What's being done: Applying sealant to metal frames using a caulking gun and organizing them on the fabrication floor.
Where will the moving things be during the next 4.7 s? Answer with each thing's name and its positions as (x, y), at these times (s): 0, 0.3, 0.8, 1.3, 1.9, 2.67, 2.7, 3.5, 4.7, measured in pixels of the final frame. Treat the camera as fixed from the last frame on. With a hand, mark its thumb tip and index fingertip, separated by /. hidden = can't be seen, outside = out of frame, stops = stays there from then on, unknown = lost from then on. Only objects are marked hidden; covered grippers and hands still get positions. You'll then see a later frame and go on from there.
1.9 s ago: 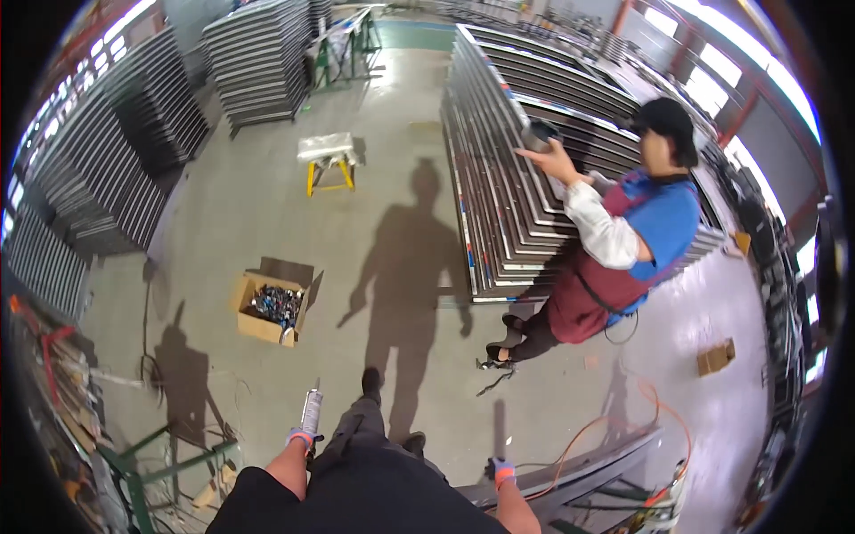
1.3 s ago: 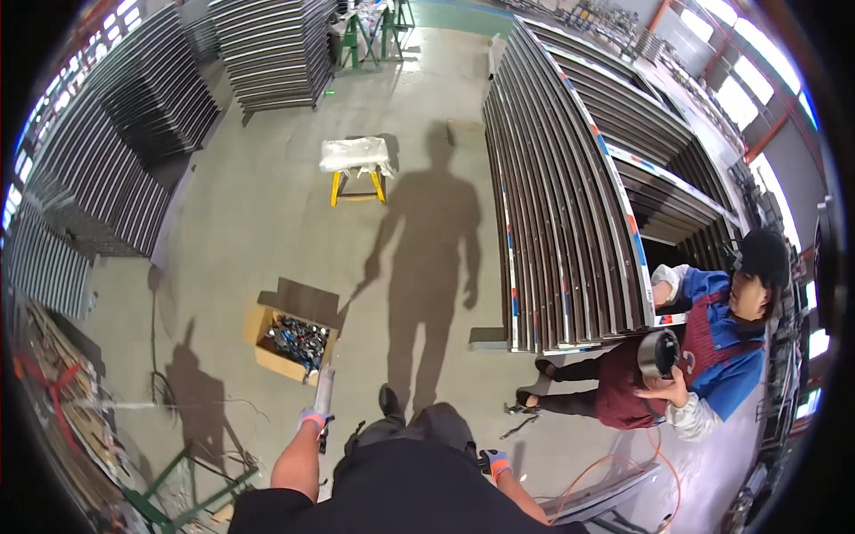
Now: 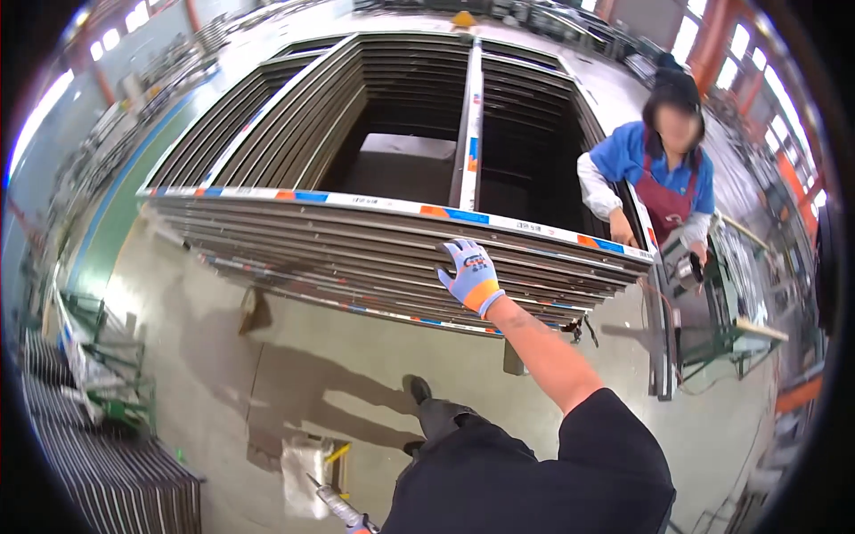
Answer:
caulking gun with red handle and sealant cartridge: (342, 510) (268, 440) (228, 300) (238, 194) (273, 186) stops
left hand: (355, 509)/(362, 520) (290, 455)/(287, 459) (235, 322)/(223, 319) (229, 219)/(220, 198) (265, 208)/(255, 188) (264, 201)/(257, 187) stops
right hand: (440, 270)/(445, 246) (429, 236)/(435, 211) (389, 206)/(403, 194) (408, 210)/(419, 206) (412, 214)/(421, 213) (416, 221)/(424, 221) stops

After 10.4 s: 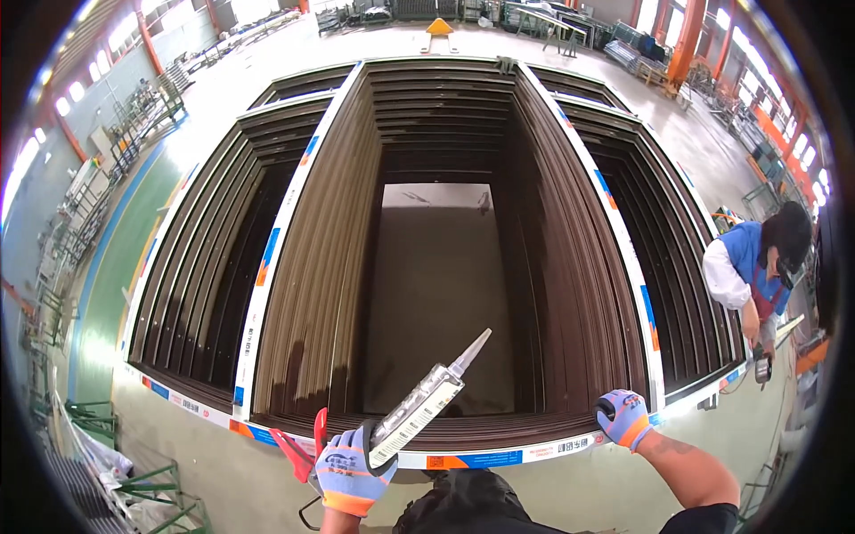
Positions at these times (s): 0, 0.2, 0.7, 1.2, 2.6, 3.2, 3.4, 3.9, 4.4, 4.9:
caulking gun with red handle and sealant cartridge: (402, 426) (401, 425) (369, 418) (280, 413) (310, 389) (375, 390) (374, 394) (389, 396) stops
left hand: (392, 455)/(371, 427) (389, 456)/(368, 425) (365, 447)/(346, 418) (307, 446)/(285, 437) (325, 428)/(296, 410) (379, 431)/(347, 406) (376, 434)/(343, 406) (391, 436)/(359, 403) stops
right hand: (597, 414)/(601, 408) (597, 414)/(603, 400) (594, 445)/(600, 424) (605, 451)/(607, 439) (540, 408)/(555, 405) (509, 410)/(521, 408) (509, 404)/(521, 401) (524, 404)/(536, 397) stops

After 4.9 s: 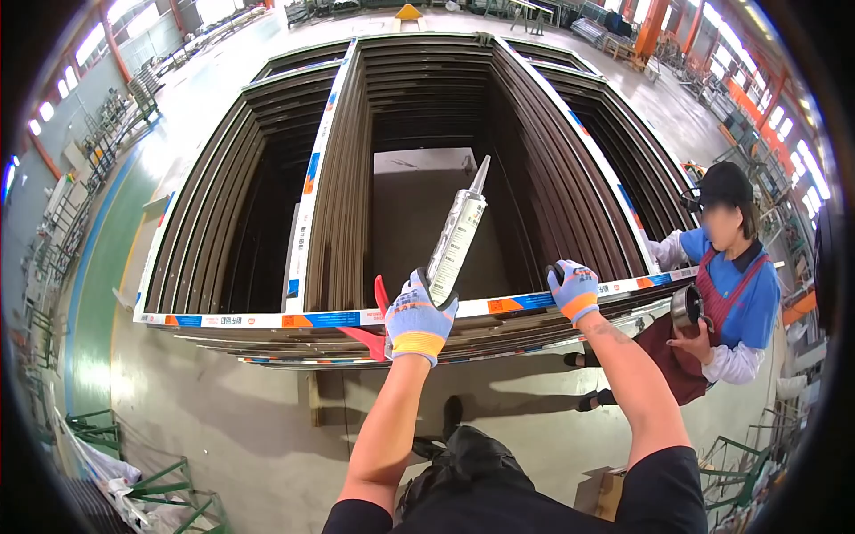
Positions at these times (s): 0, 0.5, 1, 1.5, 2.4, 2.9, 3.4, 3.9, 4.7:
caulking gun with red handle and sealant cartridge: (450, 258) (450, 258) (448, 258) (452, 254) (290, 468) outside outside outside outside
left hand: (453, 297)/(421, 274) (453, 297)/(421, 273) (455, 300)/(419, 275) (470, 291)/(430, 264) (305, 494)/(287, 504) outside outside outside outside
right hand: (551, 274)/(559, 268) (551, 272)/(559, 267) (551, 270)/(558, 265) (564, 255)/(572, 246) (553, 242)/(564, 237) (363, 313)/(360, 303) (232, 441)/(221, 433) (203, 477)/(198, 470) outside

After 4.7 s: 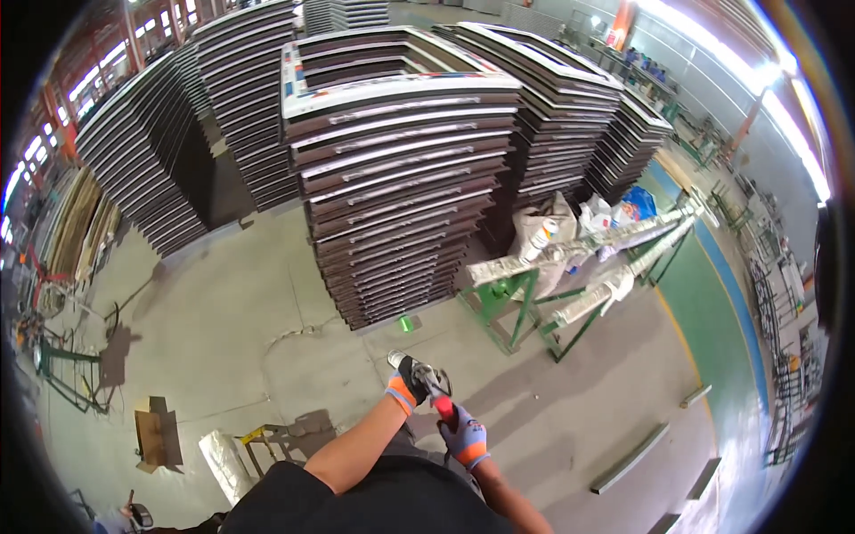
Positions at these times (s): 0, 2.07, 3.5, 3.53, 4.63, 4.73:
caulking gun with red handle and sealant cartridge: (422, 379) (399, 265) stops
left hand: (403, 353)/(423, 361) (378, 491)/(384, 495) unknown
right hand: (435, 425)/(447, 409) (419, 332)/(419, 330) (271, 521)/(273, 517) (271, 528)/(272, 523) unknown

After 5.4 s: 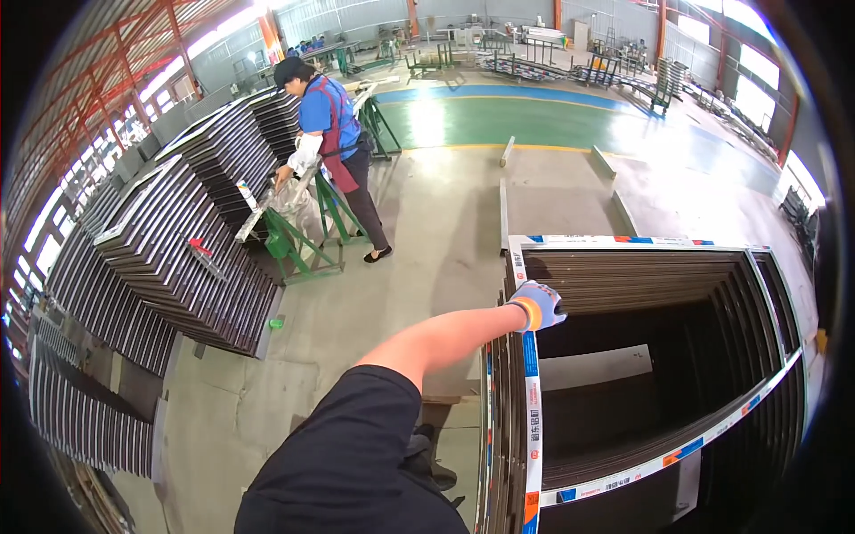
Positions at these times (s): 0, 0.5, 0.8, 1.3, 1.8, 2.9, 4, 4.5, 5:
left hand: (565, 315)/(548, 307) (566, 318)/(549, 309) (564, 312)/(548, 303) (563, 318)/(545, 309) (543, 292)/(535, 288) stops

